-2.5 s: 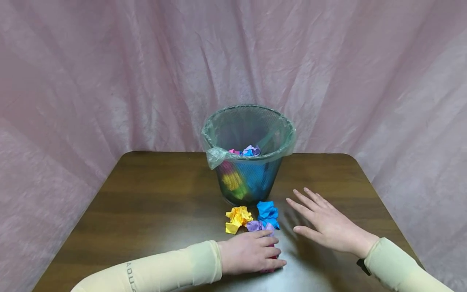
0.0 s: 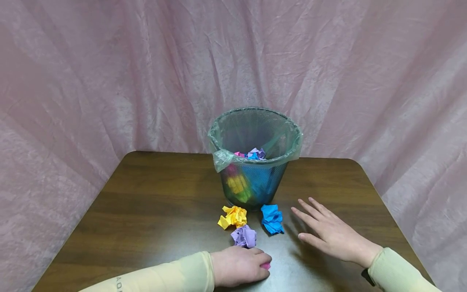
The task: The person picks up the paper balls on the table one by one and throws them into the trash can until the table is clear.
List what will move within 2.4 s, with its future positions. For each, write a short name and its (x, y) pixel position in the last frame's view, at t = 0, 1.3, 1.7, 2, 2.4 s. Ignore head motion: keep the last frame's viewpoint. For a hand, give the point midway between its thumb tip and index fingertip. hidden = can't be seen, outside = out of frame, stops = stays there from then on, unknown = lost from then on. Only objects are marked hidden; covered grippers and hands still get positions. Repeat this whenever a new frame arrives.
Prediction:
pink crumpled paper ball: (265, 265) (282, 249) (290, 224) (289, 195) (281, 151)
left hand: (261, 273) (278, 252) (285, 225) (282, 200) (273, 162)
right hand: (293, 221) (309, 202) (317, 188) (319, 181) (317, 178)

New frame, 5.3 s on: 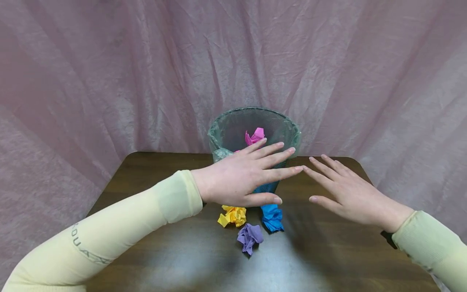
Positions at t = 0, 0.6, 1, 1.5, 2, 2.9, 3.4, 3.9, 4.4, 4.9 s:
blue crumpled paper ball: (272, 217) (272, 217) (272, 217) (272, 217) (270, 220) (267, 218) (273, 223) (288, 217) (313, 193) (324, 169)
left hand: (288, 185) (276, 232) (260, 240) (244, 234) (226, 222) (218, 216) (220, 218) (223, 217) (234, 220) (246, 224)

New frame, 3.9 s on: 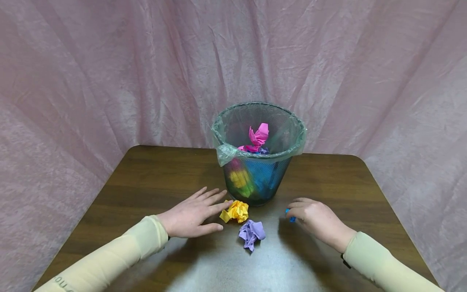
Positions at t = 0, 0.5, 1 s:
blue crumpled paper ball: (291, 216) (318, 192) (331, 168)
left hand: (225, 214) (236, 217) (248, 222)
right hand: (289, 217) (318, 195) (329, 170)

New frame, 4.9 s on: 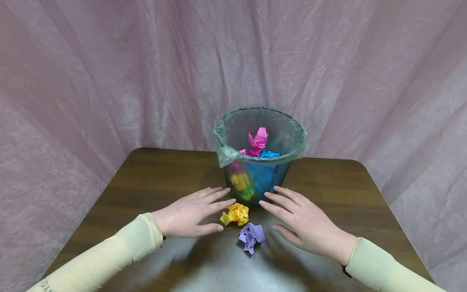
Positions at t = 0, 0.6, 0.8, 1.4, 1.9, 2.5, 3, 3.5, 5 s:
purple crumpled paper ball: (251, 237) (247, 242) (248, 247) (250, 247) (250, 252) (272, 238) (300, 218) (330, 168) hidden
left hand: (227, 214) (209, 204) (208, 204) (209, 206) (211, 206) (226, 218) (242, 228) unknown
right hand: (263, 215) (242, 247) (241, 251) (246, 248) (251, 246) (274, 232) (301, 214) (331, 165) (275, 124)

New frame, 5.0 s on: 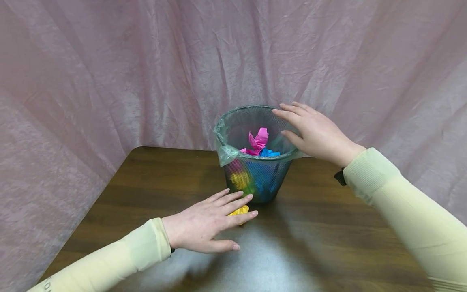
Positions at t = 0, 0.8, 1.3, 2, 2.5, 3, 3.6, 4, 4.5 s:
yellow crumpled paper ball: (239, 212) (239, 212) (239, 212) (238, 212) (235, 217) (232, 217) (218, 210) (202, 193) (190, 162)
right hand: (276, 124) (277, 191) (270, 227) (267, 238) (265, 242) (259, 242) (250, 239) (247, 234) (247, 220)

